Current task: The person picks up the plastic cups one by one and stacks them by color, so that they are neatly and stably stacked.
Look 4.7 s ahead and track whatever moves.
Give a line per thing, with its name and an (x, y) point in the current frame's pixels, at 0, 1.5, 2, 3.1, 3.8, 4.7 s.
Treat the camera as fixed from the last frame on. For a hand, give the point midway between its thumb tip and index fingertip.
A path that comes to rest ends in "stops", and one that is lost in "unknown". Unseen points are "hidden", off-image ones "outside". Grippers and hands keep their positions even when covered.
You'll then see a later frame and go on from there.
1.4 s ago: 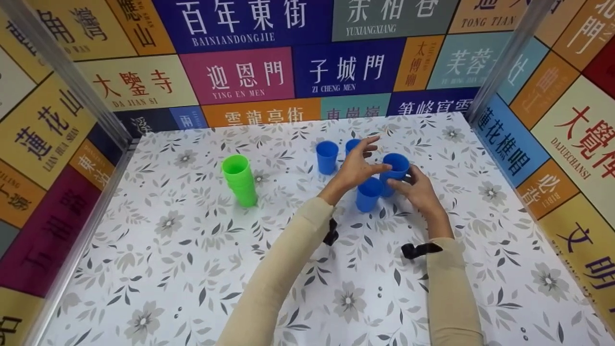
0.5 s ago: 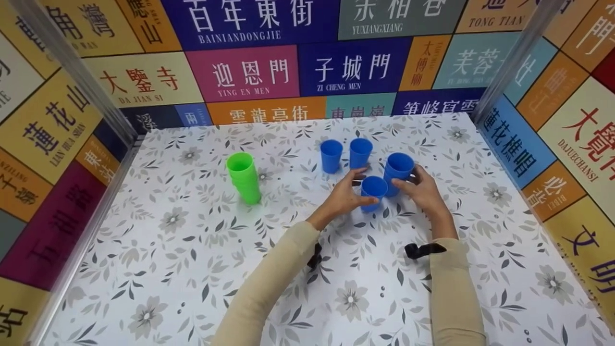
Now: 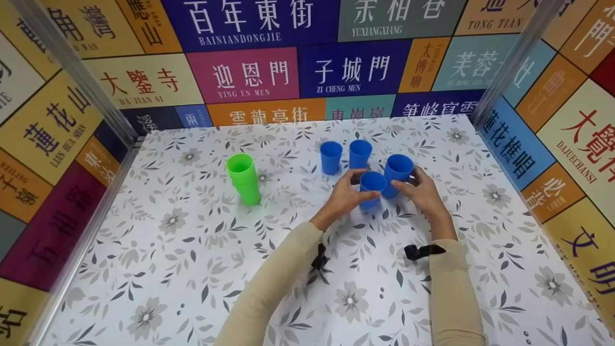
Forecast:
blue plastic cup: (371, 189) (405, 150) (400, 165) stops
left hand: (379, 177) (413, 135) (407, 140) (339, 136) (338, 143) (340, 149)

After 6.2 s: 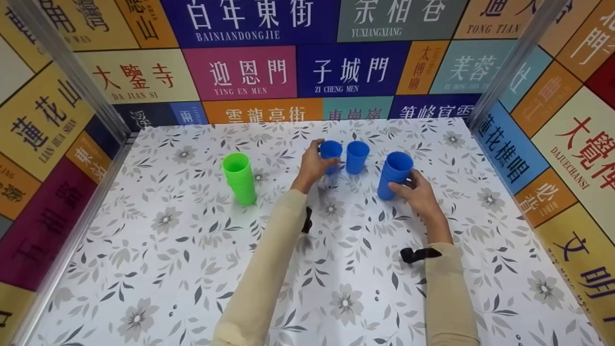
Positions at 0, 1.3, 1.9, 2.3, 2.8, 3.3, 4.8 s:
blue plastic cup: (331, 157) (344, 131) (385, 130) (403, 142) (406, 149) (399, 162) (399, 162)
left hand: (336, 145) (351, 118) (393, 116) (412, 127) (414, 133) (390, 120) (363, 146)

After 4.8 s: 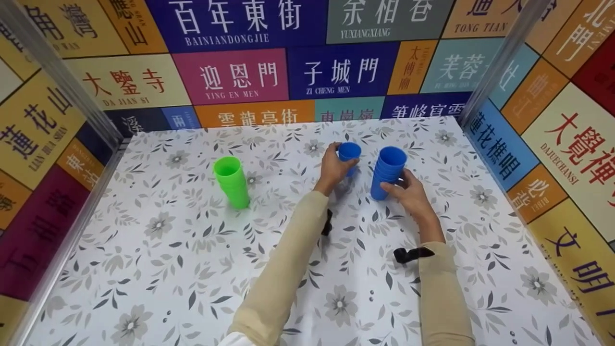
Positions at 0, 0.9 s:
blue plastic cup: (349, 159) (365, 137)
left hand: (355, 147) (373, 121)

